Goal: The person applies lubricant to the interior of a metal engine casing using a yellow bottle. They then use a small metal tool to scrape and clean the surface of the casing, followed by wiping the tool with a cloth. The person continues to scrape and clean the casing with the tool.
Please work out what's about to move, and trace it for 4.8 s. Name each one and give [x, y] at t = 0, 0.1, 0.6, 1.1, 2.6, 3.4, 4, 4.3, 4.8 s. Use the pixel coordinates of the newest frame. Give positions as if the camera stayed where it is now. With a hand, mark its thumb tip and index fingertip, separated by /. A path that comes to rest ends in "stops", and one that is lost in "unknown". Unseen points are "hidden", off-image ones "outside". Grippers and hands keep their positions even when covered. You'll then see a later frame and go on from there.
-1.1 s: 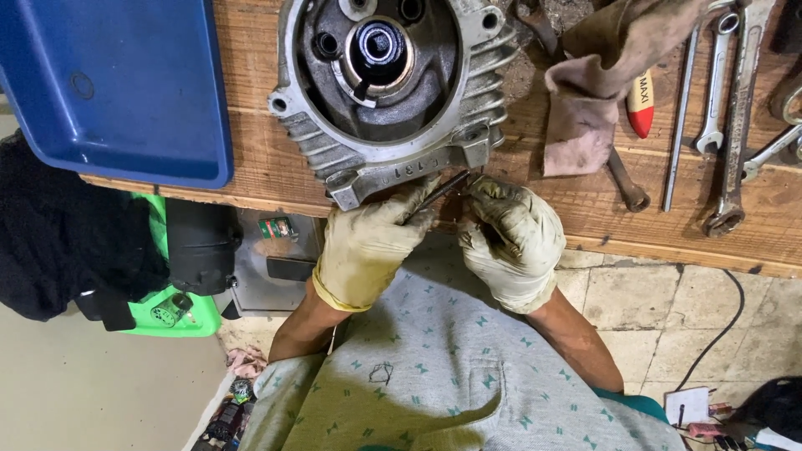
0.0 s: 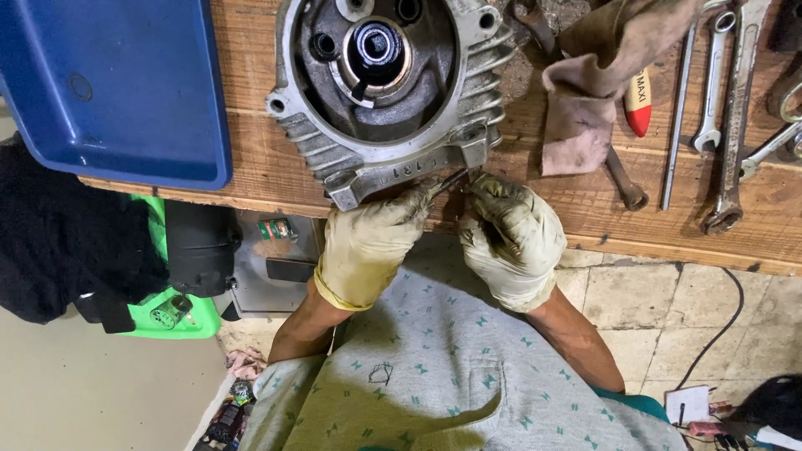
left hand: [429, 205]/[426, 212] [430, 205]/[426, 212] [430, 204]/[425, 209] [406, 214]/[431, 191] [424, 215]/[421, 203] [421, 213]/[405, 210] [420, 212]/[408, 216] [415, 208]/[407, 211] [418, 209]/[410, 210]
right hand: [482, 202]/[480, 197] [480, 200]/[480, 194] [485, 197]/[485, 192] [481, 198]/[482, 194] [490, 189]/[489, 188] [487, 192]/[486, 195] [492, 187]/[491, 188] stops

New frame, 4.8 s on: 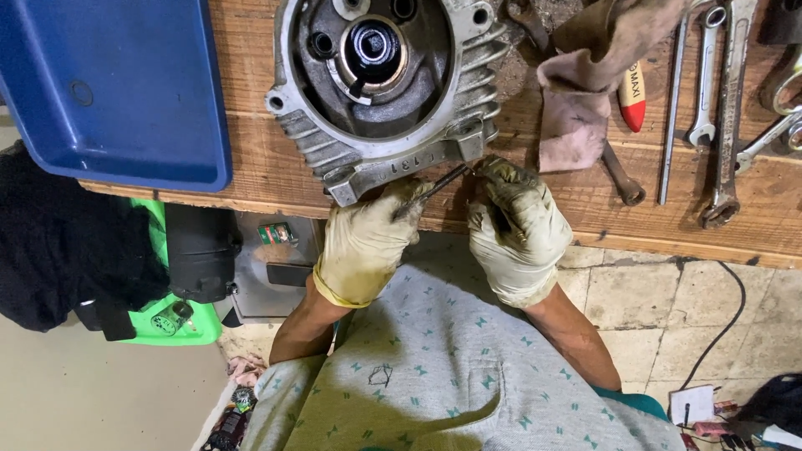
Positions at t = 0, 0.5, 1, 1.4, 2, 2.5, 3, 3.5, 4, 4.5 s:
left hand: [416, 207]/[409, 208] [419, 206]/[411, 214] [430, 192]/[411, 195] [434, 193]/[414, 190] [440, 199]/[417, 184] [426, 209]/[408, 192] [440, 202]/[416, 183] [429, 196]/[417, 183] [414, 187]/[417, 175] [411, 197]/[422, 170]
right hand: [491, 184]/[491, 183] [491, 183]/[490, 181] [489, 188]/[489, 187] [488, 184]/[487, 183] [490, 185]/[488, 185] [487, 184]/[486, 184] [489, 188]/[485, 186] [483, 190]/[482, 187] [625, 177]/[654, 139] [645, 111]/[689, 74]

